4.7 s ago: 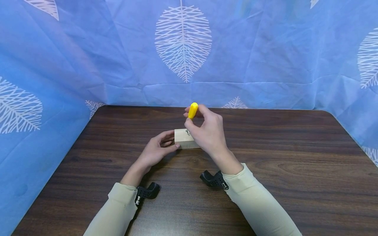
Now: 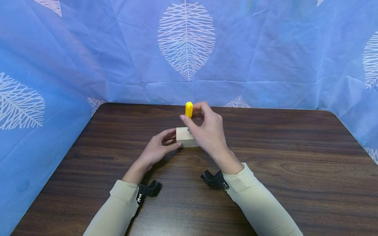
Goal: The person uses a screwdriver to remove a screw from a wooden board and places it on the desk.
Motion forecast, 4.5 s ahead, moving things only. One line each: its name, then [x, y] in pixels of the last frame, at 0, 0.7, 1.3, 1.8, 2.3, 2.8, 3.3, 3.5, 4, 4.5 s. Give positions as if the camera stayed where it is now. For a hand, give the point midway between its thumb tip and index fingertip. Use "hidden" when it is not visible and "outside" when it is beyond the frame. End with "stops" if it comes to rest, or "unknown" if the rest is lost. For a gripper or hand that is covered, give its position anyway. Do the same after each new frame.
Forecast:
yellow-handled screwdriver: [189, 116] [191, 115] [192, 115] [190, 116] [188, 118] [189, 117] [194, 113] [201, 111] [240, 123] [248, 140]
right hand: [190, 114] [191, 113] [189, 113] [187, 112] [191, 116] [190, 115] [194, 109] [202, 107] [242, 123] [251, 137]

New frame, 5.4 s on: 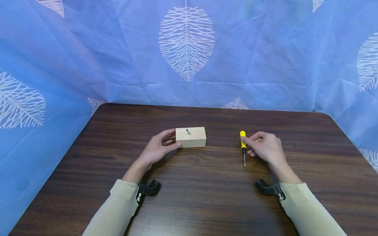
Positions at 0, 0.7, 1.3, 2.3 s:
right hand: [249, 140] [194, 126] [181, 129] [195, 125]

